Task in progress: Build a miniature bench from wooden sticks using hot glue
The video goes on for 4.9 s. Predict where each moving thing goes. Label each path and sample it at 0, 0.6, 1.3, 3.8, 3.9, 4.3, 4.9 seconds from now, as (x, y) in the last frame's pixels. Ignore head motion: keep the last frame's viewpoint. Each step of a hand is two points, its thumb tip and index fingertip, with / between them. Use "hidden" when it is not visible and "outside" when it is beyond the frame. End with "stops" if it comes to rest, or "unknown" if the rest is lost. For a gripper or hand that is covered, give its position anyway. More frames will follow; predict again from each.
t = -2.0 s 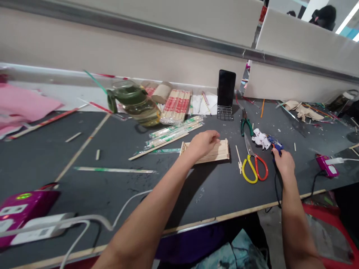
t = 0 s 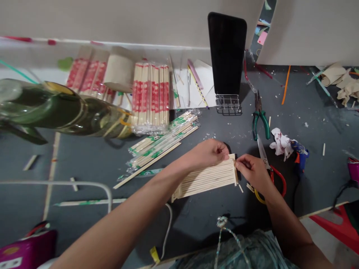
wooden stick bench panel: (205, 178) (207, 177) (212, 176) (212, 160) (213, 158) (215, 156) (216, 153)
left hand: (229, 158)/(225, 162) (227, 156)/(226, 156) (175, 202)/(187, 176) (170, 165)/(192, 161) (169, 162)/(193, 156) (165, 177)/(169, 172) (182, 164)/(188, 156)
right hand: (235, 163)/(235, 168) (241, 161)/(241, 168) (244, 179)/(240, 163) (241, 169)/(240, 161) (240, 165)/(241, 159) (269, 156)/(269, 158) (246, 157)/(242, 148)

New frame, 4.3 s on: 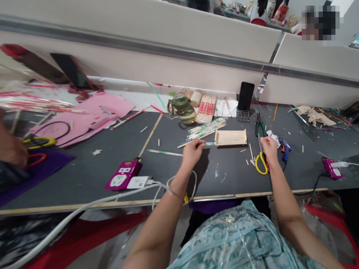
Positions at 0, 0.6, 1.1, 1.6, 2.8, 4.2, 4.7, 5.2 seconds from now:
wooden stick bench panel: (231, 138) (231, 138) (232, 140) (232, 140) (232, 140) (231, 141) (223, 160) (231, 149)
left hand: (205, 143)/(205, 143) (215, 136)/(215, 138) (206, 143)/(208, 145) (209, 150)/(209, 152) (200, 149)/(202, 151) (217, 135)/(218, 139) (207, 152)/(209, 158) (208, 145)/(209, 146)
right hand: (260, 138)/(262, 143) (248, 141)/(246, 139) (255, 146)/(254, 150) (244, 154)/(242, 154) (246, 148)/(246, 152) (247, 142)/(246, 142) (242, 159)/(242, 160) (252, 150)/(251, 151)

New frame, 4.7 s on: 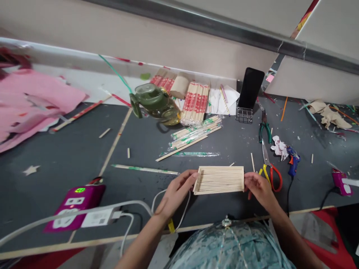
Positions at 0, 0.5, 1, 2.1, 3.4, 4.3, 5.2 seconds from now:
wooden stick bench panel: (220, 180) (230, 164) stops
pair of bare wooden chopsticks: (182, 148) (182, 148) (187, 145) (217, 147) (231, 152) stops
clear and green chopstick wrapper: (194, 154) (194, 154) (184, 151) (157, 178) (172, 159) stops
left hand: (199, 173)/(202, 175) (201, 156)/(202, 155) (176, 148)/(178, 148) (207, 148)/(210, 147) (209, 153)/(209, 152) stops
right hand: (245, 180)/(243, 177) (257, 164)/(255, 163) (263, 160)/(260, 157) (261, 150)/(257, 142) (254, 150)/(252, 152) stops

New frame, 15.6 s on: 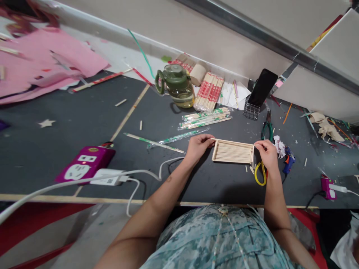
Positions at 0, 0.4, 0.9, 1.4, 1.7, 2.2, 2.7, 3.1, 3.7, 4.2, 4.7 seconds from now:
pair of bare wooden chopsticks: (234, 141) (235, 141) (234, 142) (234, 141) (234, 141) (235, 140) (235, 140) (237, 134) (222, 143) (225, 155) (213, 154)
left hand: (216, 139)/(215, 140) (216, 140)/(215, 140) (216, 140)/(214, 141) (216, 140)/(214, 140) (216, 139)/(215, 140) (216, 139)/(215, 140) (217, 139)/(215, 140) (213, 134)/(211, 135) (221, 134)/(219, 132) (235, 163)/(230, 157) (222, 153)/(218, 153)
right hand: (257, 144)/(254, 146) (258, 144)/(254, 146) (258, 144)/(254, 146) (258, 144)/(254, 146) (258, 144)/(254, 146) (259, 143)/(255, 145) (259, 143)/(255, 144) (263, 140)/(260, 140) (249, 162)/(248, 160) (230, 183)/(230, 175) (253, 174)/(251, 172)

